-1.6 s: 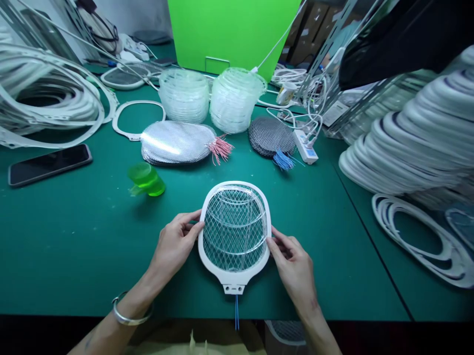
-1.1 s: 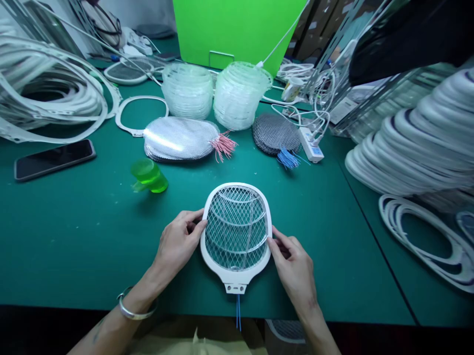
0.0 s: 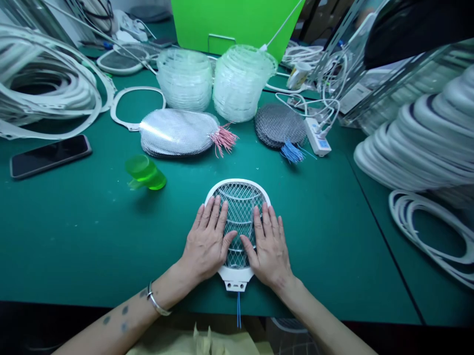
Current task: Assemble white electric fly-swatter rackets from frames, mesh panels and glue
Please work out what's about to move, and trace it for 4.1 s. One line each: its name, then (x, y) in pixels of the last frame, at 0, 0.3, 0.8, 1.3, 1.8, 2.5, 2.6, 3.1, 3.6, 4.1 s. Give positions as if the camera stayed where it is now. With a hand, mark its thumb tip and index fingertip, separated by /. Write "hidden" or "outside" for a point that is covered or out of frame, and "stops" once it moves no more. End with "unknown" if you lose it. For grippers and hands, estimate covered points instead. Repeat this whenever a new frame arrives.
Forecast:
left hand: (236, 232)/(229, 203) (236, 232)/(229, 203) (238, 234)/(229, 203) (235, 199)/(232, 177) (199, 181)/(200, 184) (210, 191)/(210, 195) (210, 191)/(210, 196) (209, 191)/(210, 196) (209, 191)/(213, 188) (246, 195)/(250, 176)
right hand: (244, 236)/(259, 207) (243, 236)/(256, 206) (237, 217)/(257, 187) (235, 217)/(257, 188) (232, 221)/(255, 188) (240, 216)/(260, 188) (242, 215)/(261, 188) (239, 217)/(261, 187) stops

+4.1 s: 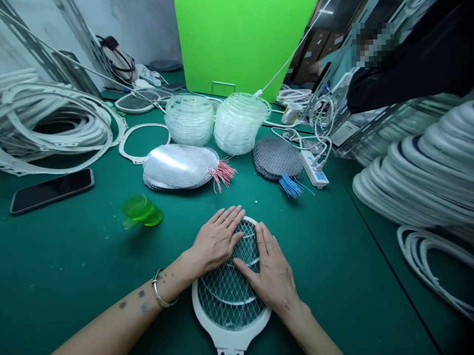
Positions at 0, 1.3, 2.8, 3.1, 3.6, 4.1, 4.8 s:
green glue bottle: (143, 211) (206, 216) (247, 205) (262, 211) (262, 198) (254, 205) (240, 207)
left hand: (244, 233)/(248, 211) (216, 226)/(218, 198) (251, 214)/(260, 190) (264, 218)/(276, 196) (265, 212)/(275, 188) (256, 212)/(265, 188) (246, 216)/(253, 193)
right hand: (237, 259)/(258, 224) (235, 258)/(259, 224) (240, 265)/(255, 236) (240, 268)/(253, 241) stops

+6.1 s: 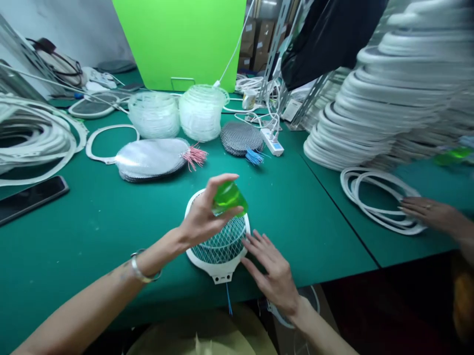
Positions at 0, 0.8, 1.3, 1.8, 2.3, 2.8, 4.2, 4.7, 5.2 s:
white racket frame half with mesh: (219, 237) (216, 228) (215, 229) (217, 232) (217, 213) (219, 182) (219, 182) (231, 215) (235, 220)
green glue bottle: (230, 198) (200, 263) (122, 214) (113, 210) stops
left hand: (241, 215)/(238, 185) (199, 273)/(211, 247) (143, 220)/(123, 193) (175, 205)/(178, 193) (203, 172)/(206, 173) (206, 187)/(211, 164) (176, 162)/(180, 157) (199, 171)/(204, 179) (252, 204)/(265, 189)
right hand: (244, 259)/(238, 239) (229, 257)/(222, 231) (229, 258)/(222, 231) (239, 237)/(248, 212) (251, 192)/(253, 180) (235, 186)/(230, 179) unknown

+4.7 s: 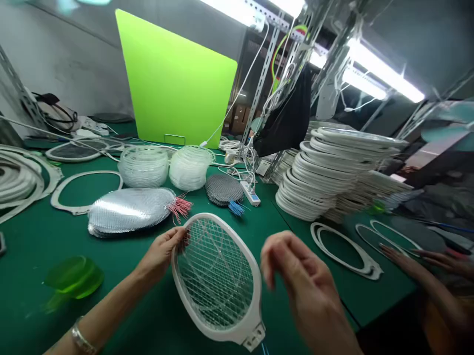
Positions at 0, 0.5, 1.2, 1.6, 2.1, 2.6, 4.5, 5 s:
white racket frame half with mesh: (216, 276) (220, 282) (221, 278) (219, 283) (218, 284) (223, 282) (190, 223) (236, 268)
white racket frame half with mesh and blue wire: hidden hidden hidden hidden hidden (216, 294) hidden (161, 290)
left hand: (187, 228)/(189, 234) (237, 263)/(249, 246) (247, 322)/(251, 299) (234, 354)/(246, 324) outside/(248, 334) (221, 330)/(235, 306) (124, 220)/(135, 210) (188, 291)/(192, 273)
right hand: (281, 257)/(268, 251) (254, 285)/(242, 288) (260, 290)/(252, 289) (250, 325)/(251, 295) (243, 337)/(249, 303) (236, 347)/(246, 315) unknown

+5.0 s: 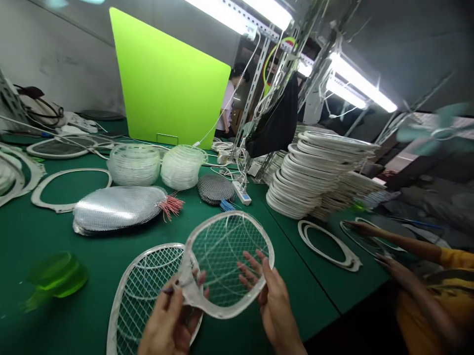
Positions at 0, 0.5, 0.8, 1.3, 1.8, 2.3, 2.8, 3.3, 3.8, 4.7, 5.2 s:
white racket frame half with mesh: (227, 262) (255, 299) (254, 297) (253, 296) (252, 293) stops
right hand: (269, 255)/(257, 251) (268, 261)/(268, 264) (267, 257)/(265, 254) (254, 247)/(252, 248) (256, 246)/(253, 250) (255, 247)/(253, 249) (257, 247)/(253, 249) (254, 246)/(252, 249) (257, 248)/(253, 252) (256, 248)/(249, 248) (256, 246)/(253, 249)

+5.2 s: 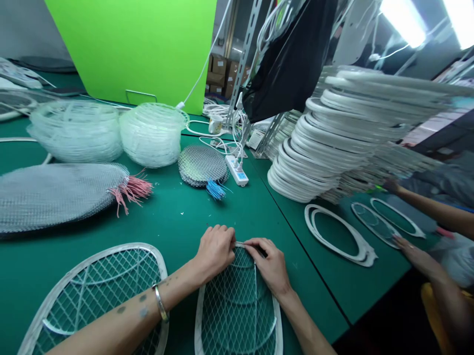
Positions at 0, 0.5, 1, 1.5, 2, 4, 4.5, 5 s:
white racket frame half with mesh: (238, 303) (238, 301) (239, 304) (238, 307) (238, 307) (246, 312) (248, 301) (269, 274)
white racket frame half with mesh and blue wire: (100, 302) (100, 302) (100, 302) (100, 302) (100, 302) (100, 302) (103, 325) outside
left hand: (228, 242)/(232, 245) (234, 241)/(232, 243) (234, 241)/(232, 244) (233, 241)/(232, 244) (230, 242)/(232, 244) (167, 330)/(181, 296) unknown
right hand: (248, 243)/(244, 245) (249, 247)/(242, 245) (246, 247)/(242, 245) (245, 244)/(244, 247) (244, 244)/(249, 246) outside/(279, 338) (274, 335)/(292, 305) (301, 339)/(325, 295)

